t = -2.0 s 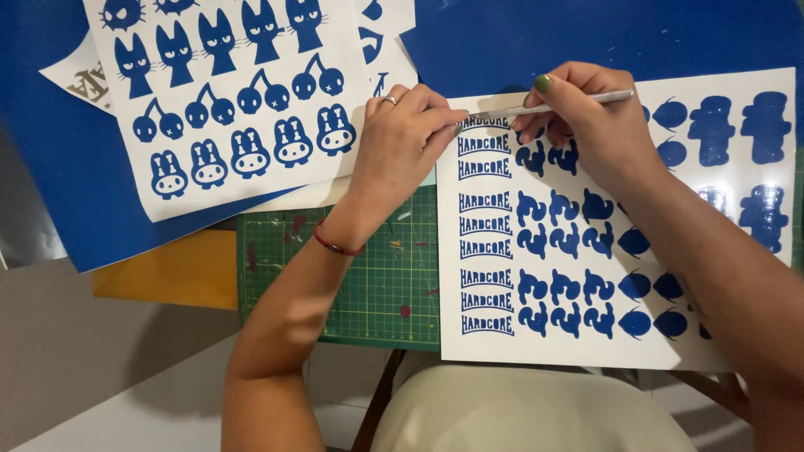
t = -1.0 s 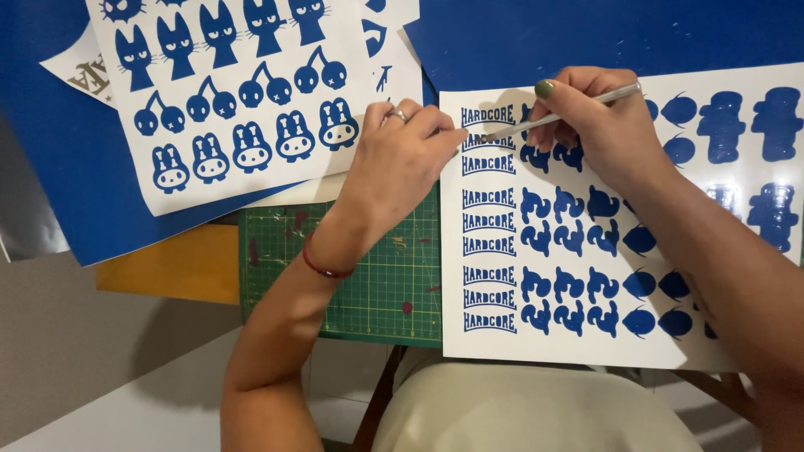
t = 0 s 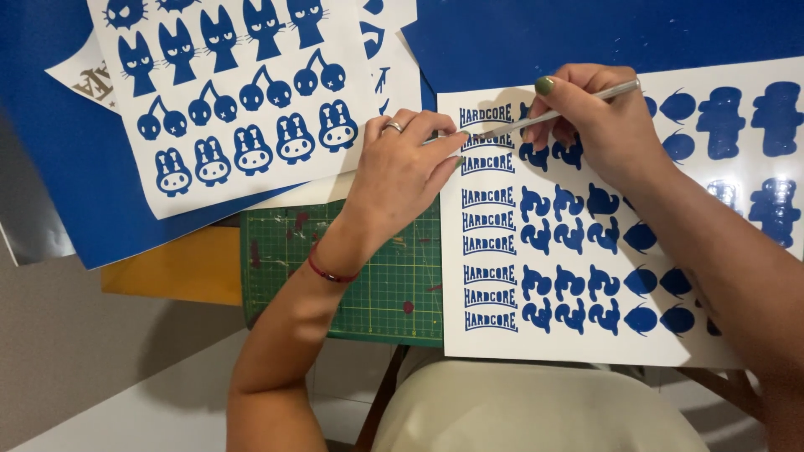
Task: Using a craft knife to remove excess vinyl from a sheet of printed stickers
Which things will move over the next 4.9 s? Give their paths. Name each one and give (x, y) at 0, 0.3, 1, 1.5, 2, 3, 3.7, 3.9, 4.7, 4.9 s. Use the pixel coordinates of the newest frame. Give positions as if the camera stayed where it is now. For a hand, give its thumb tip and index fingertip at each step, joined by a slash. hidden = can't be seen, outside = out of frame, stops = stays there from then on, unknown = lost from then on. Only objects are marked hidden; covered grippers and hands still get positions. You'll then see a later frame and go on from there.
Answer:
left hand: (454, 156)/(463, 141) (453, 155)/(463, 143) (454, 152)/(468, 137) (453, 145)/(456, 139) (461, 150)/(466, 141) (465, 140)/(460, 142) (470, 153)/(475, 139) (464, 149)/(471, 135) (466, 149)/(475, 134) (476, 133)/(471, 137)

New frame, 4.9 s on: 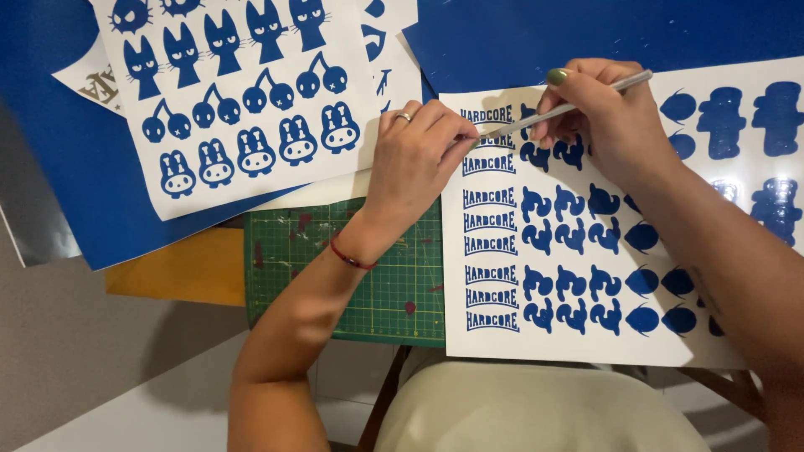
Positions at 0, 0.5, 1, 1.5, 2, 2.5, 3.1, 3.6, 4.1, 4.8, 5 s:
silver craft knife: (568, 107) (571, 105) (571, 106) (574, 102) (574, 105) (570, 106) (576, 104) (586, 103) stops
left hand: (476, 135)/(471, 139) (474, 141)/(470, 142) (478, 142)/(477, 142) (481, 146)/(481, 138) (462, 142)/(477, 131) (467, 148)/(479, 140) (485, 136)/(478, 139) (483, 139)/(479, 141) (485, 147)/(491, 138) stops
right hand: (549, 73)/(537, 112) (554, 73)/(539, 114) (551, 73)/(537, 111) (555, 67)/(546, 107) (556, 71)/(546, 111) (551, 75)/(537, 113) (560, 68)/(548, 109) (569, 67)/(554, 109) stops

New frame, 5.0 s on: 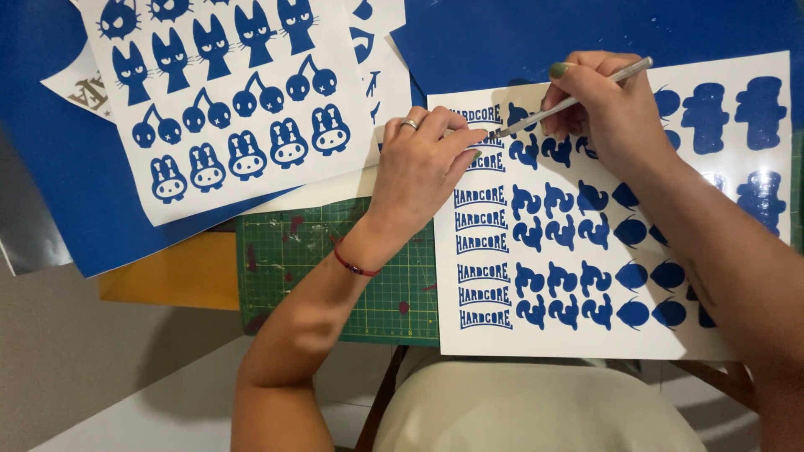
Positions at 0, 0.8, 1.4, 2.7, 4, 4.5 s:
silver craft knife: (572, 100) (577, 95) (642, 21) (578, 128) (580, 126) (577, 136)
left hand: (473, 151)/(480, 137) (488, 134)/(482, 135) (478, 137)/(477, 136) (474, 135)/(474, 134) (483, 141)/(480, 138) (475, 149)/(469, 155)
right hand: (553, 66)/(542, 106) (560, 59)/(552, 99) outside/(626, 8) (560, 97)/(549, 124) (566, 92)/(556, 124) (557, 103)/(544, 136)

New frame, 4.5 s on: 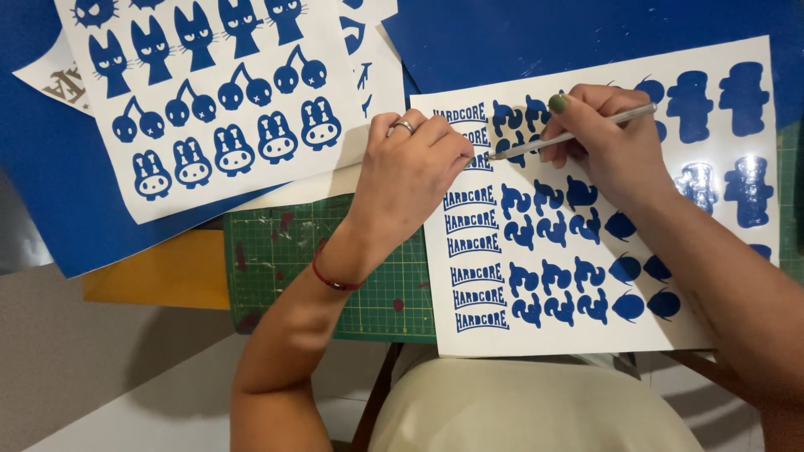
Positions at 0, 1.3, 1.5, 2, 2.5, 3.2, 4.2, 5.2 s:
left hand: (468, 147)/(463, 153) (468, 158)/(465, 158) (464, 162)/(459, 165) (462, 169)/(464, 166) (459, 171)/(465, 166) (460, 173)/(471, 168) (458, 170)/(468, 163) (447, 184)/(466, 175)
right hand: (552, 100)/(538, 134) (554, 100)/(546, 135) (546, 109)/(535, 142) stops

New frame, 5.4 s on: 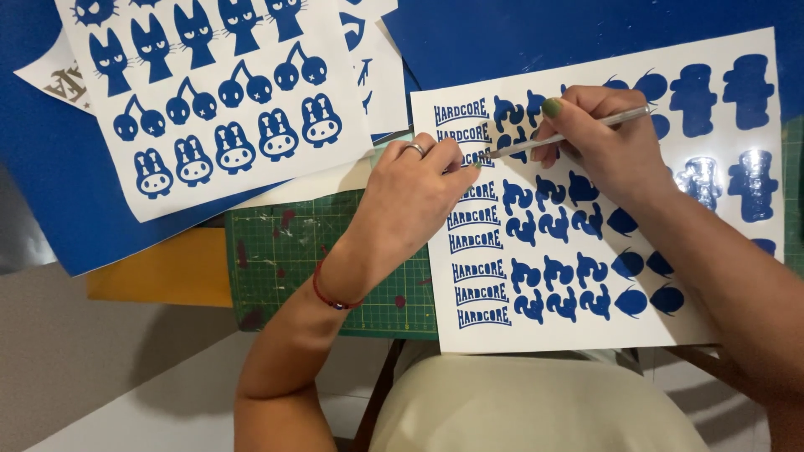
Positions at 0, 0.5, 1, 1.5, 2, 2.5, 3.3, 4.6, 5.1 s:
left hand: (448, 178)/(465, 174) (451, 181)/(468, 172) (452, 178)/(467, 174) (454, 180)/(468, 172) (453, 180)/(468, 173) (451, 177)/(466, 175) (457, 175)/(466, 175) (453, 160)/(463, 157) (462, 160)/(470, 153)

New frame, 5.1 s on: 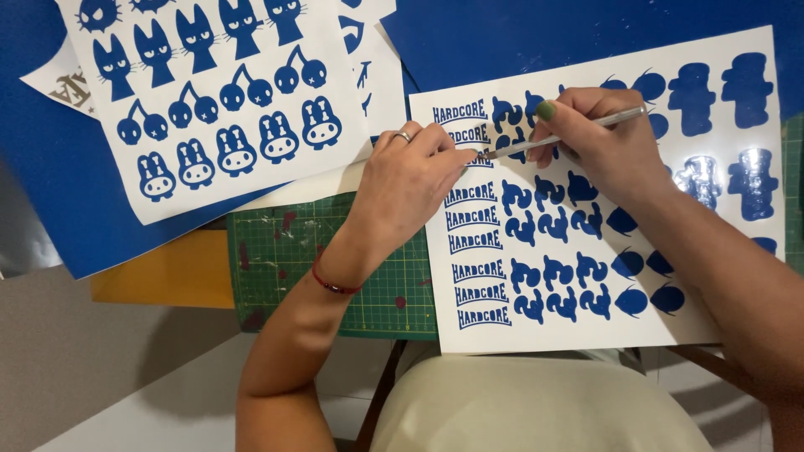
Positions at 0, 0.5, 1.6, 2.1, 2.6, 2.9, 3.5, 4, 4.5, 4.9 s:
silver craft knife: (568, 133) (567, 134) (569, 134) (569, 134) (568, 135) (569, 135) (568, 135) (569, 134) (580, 124) (581, 121)
left hand: (461, 161)/(469, 154) (463, 158)/(468, 154) (471, 148)/(468, 148) (467, 144)/(466, 148) (461, 148)/(465, 157) (466, 146)/(466, 153) (464, 145)/(468, 149) (457, 133)/(462, 138) (459, 167)/(466, 175) (467, 179)/(475, 178)
right hand: (540, 107)/(529, 137) (541, 106)/(530, 138) (540, 105)/(531, 138) (542, 105)/(530, 136) (542, 105)/(528, 138) (543, 105)/(530, 137) (539, 106)/(530, 138) (541, 105)/(530, 138) (562, 85)/(548, 122) (567, 84)/(556, 119)

